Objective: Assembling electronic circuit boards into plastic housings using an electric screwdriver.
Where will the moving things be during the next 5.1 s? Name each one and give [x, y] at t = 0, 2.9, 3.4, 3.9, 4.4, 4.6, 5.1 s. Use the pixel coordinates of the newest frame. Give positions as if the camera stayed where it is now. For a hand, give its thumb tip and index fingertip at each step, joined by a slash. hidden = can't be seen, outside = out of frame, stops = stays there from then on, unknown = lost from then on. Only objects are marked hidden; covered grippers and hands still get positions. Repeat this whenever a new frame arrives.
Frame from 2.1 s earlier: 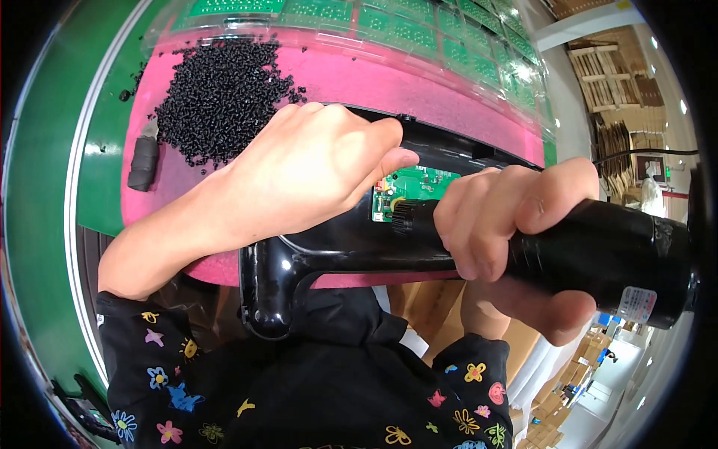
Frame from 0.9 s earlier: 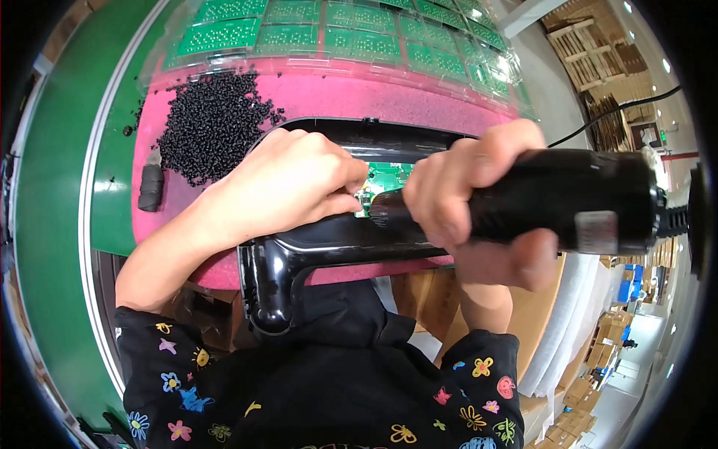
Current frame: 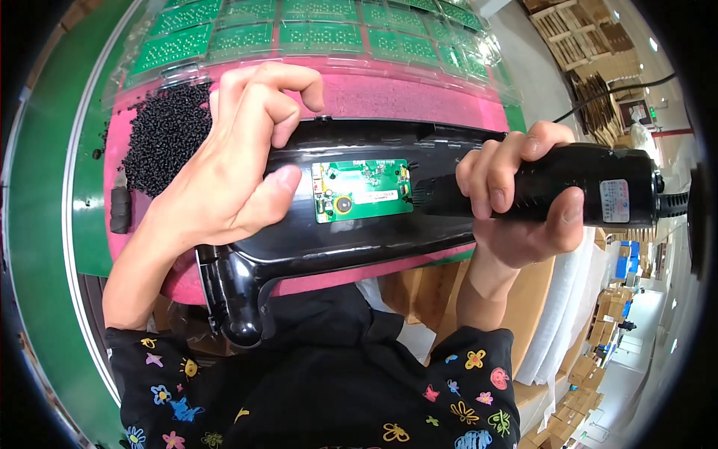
black electric screwdriver: [538, 185] [476, 93] stops
white foam wrapping sheet: hidden [566, 292] [556, 294] hidden outside outside outside
right hand: [593, 200]/[526, 135] [632, 348]/[625, 348] [558, 323]/[561, 330] unknown

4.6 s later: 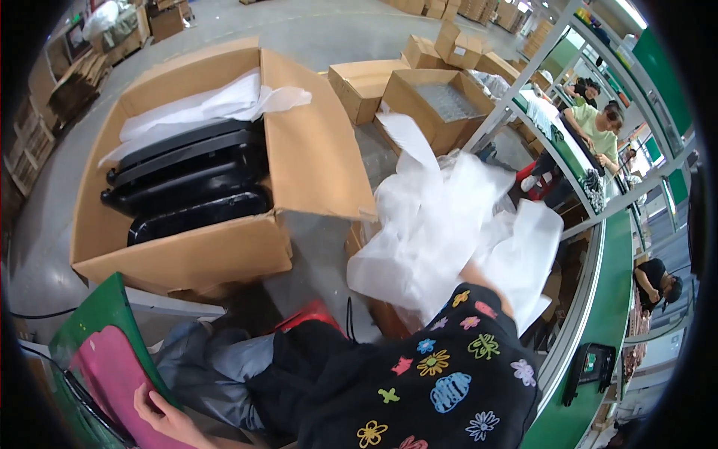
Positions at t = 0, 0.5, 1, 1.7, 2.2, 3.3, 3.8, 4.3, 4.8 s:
black plastic housing: [200, 216] [200, 216] [200, 216] [200, 216] hidden [113, 251] outside outside outside
white foam wrapping sheet: [443, 224] [448, 221] [428, 214] [428, 214] hidden hidden hidden hidden hidden
left hand: [148, 393]/[140, 384] [179, 391]/[167, 389] [189, 368]/[163, 354] [241, 396]/[221, 397] [255, 424]/[247, 428] outside outside outside outside
right hand: [476, 228]/[493, 206] [425, 224]/[429, 208] [423, 243]/[423, 233] [254, 109]/[243, 98] [178, 212]/[167, 194] [155, 260]/[149, 241] outside unknown

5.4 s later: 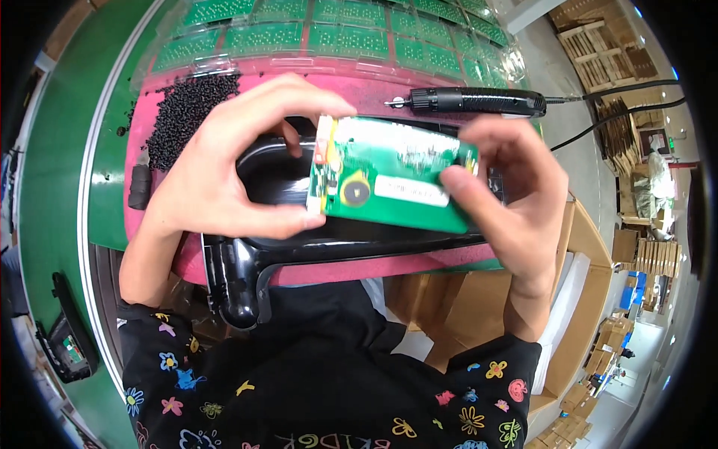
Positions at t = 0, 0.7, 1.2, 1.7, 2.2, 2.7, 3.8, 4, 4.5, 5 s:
black electric screwdriver: [473, 101] [473, 101] [473, 101] [473, 101] [473, 101] [473, 101] [497, 153] [510, 166] [497, 170] [495, 174]
green circuit board: [393, 174] [363, 189] stops
small black screws: hidden hidden hidden hidden hidden [228, 114] [321, 147] [341, 151] [332, 160] [334, 161]
left hand: [308, 222]/[340, 112] [294, 217]/[322, 158] [295, 215]/[313, 157] [297, 215]/[318, 155] [296, 215]/[316, 155] [222, 124]/[223, 95] [300, 132]/[301, 130] [313, 164]/[314, 149] [323, 175]/[323, 143] [315, 158]/[320, 143]
right hand: [453, 174]/[461, 132] [408, 221]/[417, 165] [404, 216]/[408, 161] [406, 216]/[407, 162] [409, 216]/[408, 158] [535, 115]/[539, 94] [615, 155]/[573, 58] [639, 197]/[609, 81] [615, 225]/[590, 71] [607, 220]/[572, 64]

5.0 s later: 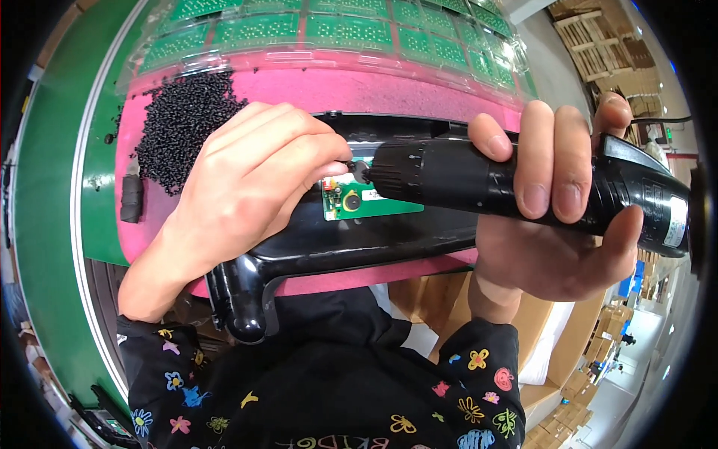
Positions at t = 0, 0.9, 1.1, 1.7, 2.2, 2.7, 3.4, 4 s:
black electric screwdriver: [522, 185] [537, 142] [533, 138] [523, 231] [506, 179] [472, 126] [504, 184] [502, 212]
small black screws: [350, 167] hidden hidden [345, 192] hidden hidden hidden hidden
left hand: [328, 163]/[335, 148] [310, 204]/[322, 199] [304, 201]/[324, 198] [343, 207]/[341, 185] [326, 152]/[331, 143] [331, 155]/[310, 153] [328, 186]/[323, 169] [334, 180]/[329, 172]
right hand: [636, 252]/[623, 93] [588, 137]/[524, 92] [569, 136]/[511, 87] [625, 353]/[636, 244] [631, 260]/[570, 120] [463, 119]/[390, 44] [637, 256]/[561, 129] [554, 333]/[482, 166]

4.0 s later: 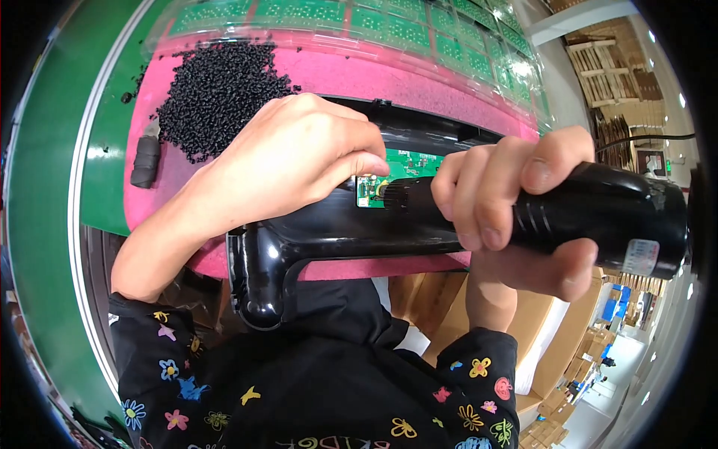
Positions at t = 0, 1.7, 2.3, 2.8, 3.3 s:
black electric screwdriver: [538, 209] [569, 244] [572, 213] [569, 217] [568, 199]
left hand: [373, 168]/[367, 159] [379, 219]/[395, 182] [343, 205]/[378, 160] stops
right hand: [600, 292]/[545, 163] [631, 342]/[641, 238] [618, 239]/[579, 173] [611, 278]/[587, 195] [601, 253]/[565, 170]

